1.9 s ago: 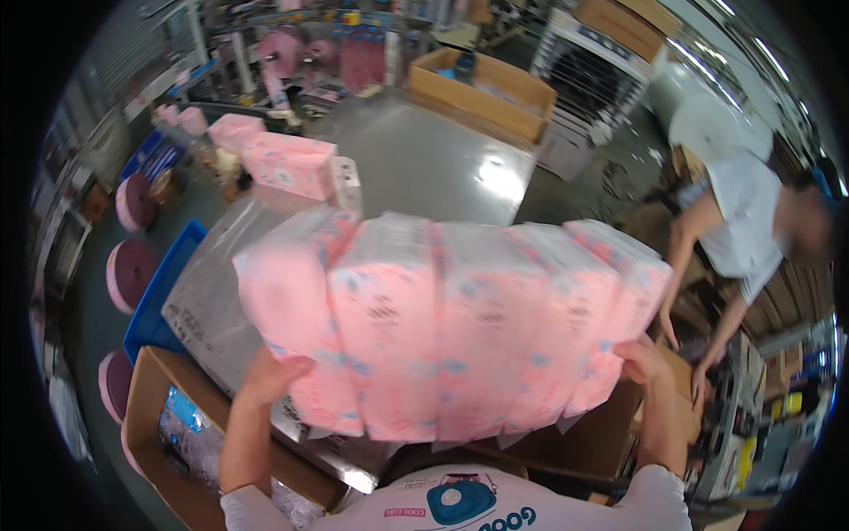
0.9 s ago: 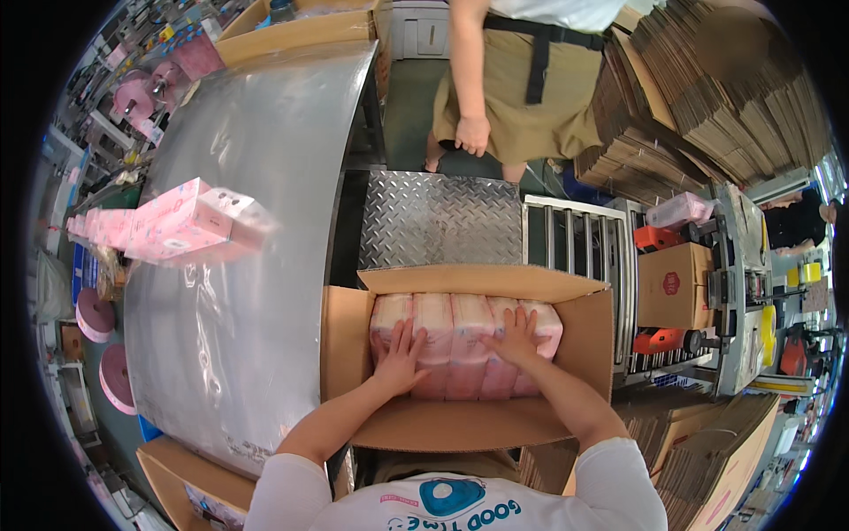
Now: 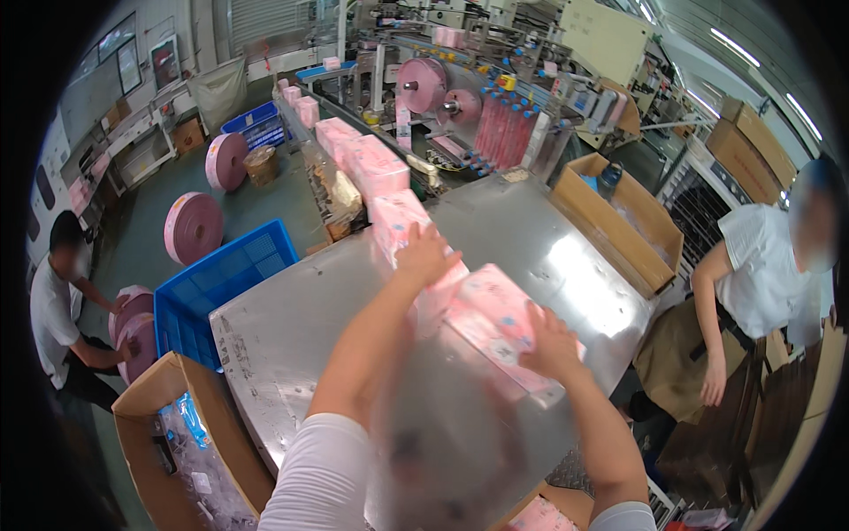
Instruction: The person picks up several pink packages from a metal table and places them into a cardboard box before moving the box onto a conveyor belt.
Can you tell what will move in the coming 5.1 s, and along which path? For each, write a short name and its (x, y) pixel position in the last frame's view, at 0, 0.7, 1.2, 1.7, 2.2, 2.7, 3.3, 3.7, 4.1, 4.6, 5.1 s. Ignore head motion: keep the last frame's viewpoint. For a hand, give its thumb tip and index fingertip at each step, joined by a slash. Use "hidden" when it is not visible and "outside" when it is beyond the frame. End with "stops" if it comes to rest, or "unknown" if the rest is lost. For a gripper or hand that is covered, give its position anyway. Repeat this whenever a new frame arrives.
pink tissue pack: (507, 323) (291, 385) (301, 387) (280, 396) (289, 397) (487, 474) outside outside outside stops
pink tissue pack: (414, 246) (215, 394) (233, 387) (229, 387) (242, 402) (413, 464) (530, 522) (525, 529) (526, 530) (526, 530) hidden
pink tissue pack: (378, 169) (429, 265) (324, 380) (324, 380) (350, 386) (546, 480) outside outside outside stops
pink tissue pack: (340, 139) (340, 139) (396, 238) (363, 361) (400, 369) (616, 482) outside outside outside stops
pink tissue pack: (306, 112) (306, 112) (306, 112) (387, 228) (441, 353) (676, 499) outside outside outside outside hidden
cardboard box with red logo: (550, 511) (550, 511) (550, 511) (550, 511) (550, 511) (550, 511) (550, 511) (550, 511) (550, 511) outside outside
left hand: (449, 260)/(437, 243) (293, 454)/(244, 408) (294, 462)/(266, 411) (276, 449)/(242, 404) (242, 392)/(260, 397) (380, 451)/(390, 424) outside/(507, 519) outside/(562, 511) outside outside outside
right hand: (517, 358)/(528, 304) (428, 281)/(455, 234) (410, 271)/(435, 224) (405, 251)/(417, 201) (447, 349)/(448, 354) (655, 493)/(648, 477) outside outside outside outside outside

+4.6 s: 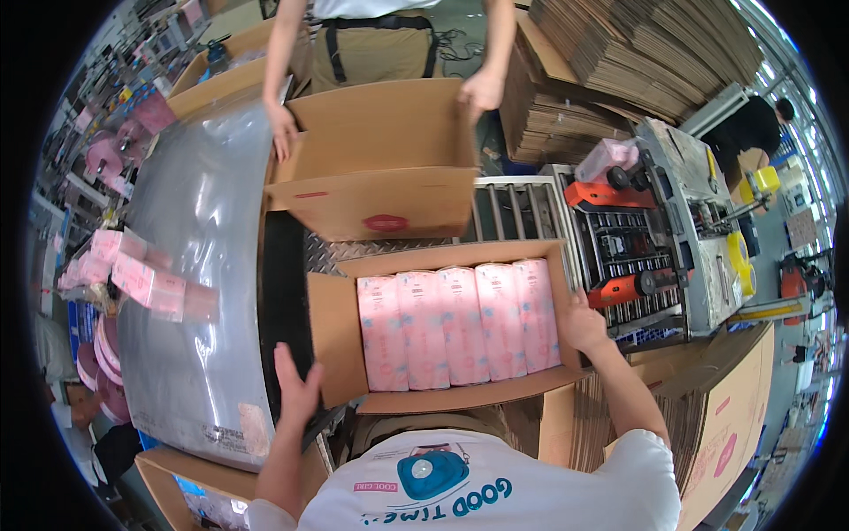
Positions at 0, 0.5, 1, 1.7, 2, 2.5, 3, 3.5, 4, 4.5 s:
cardboard box with red logo: (448, 328) (448, 329) (448, 322) (514, 256) (588, 220) (639, 239) (639, 239) (639, 239) (639, 239) hidden
folding cardboard carton: (730, 425) (730, 425) (730, 425) (730, 425) (730, 425) (730, 425) (730, 425) (723, 449) (764, 481) (604, 363)
left hand: (332, 375)/(308, 347) (405, 370)/(401, 332) (466, 331)/(460, 294) (416, 293)/(383, 278) (493, 238)/(463, 215) (539, 268)/(527, 245) (447, 326)/(440, 324) (395, 342)/(392, 343) (358, 329)/(358, 328) (346, 347)/(325, 313)
right hand: (550, 319)/(565, 298) (523, 394)/(510, 333) (493, 346)/(509, 293) (526, 262)/(549, 238) (574, 243)/(591, 227) (596, 242)/(606, 231) (686, 397)/(713, 376) (688, 427)/(701, 405) unknown

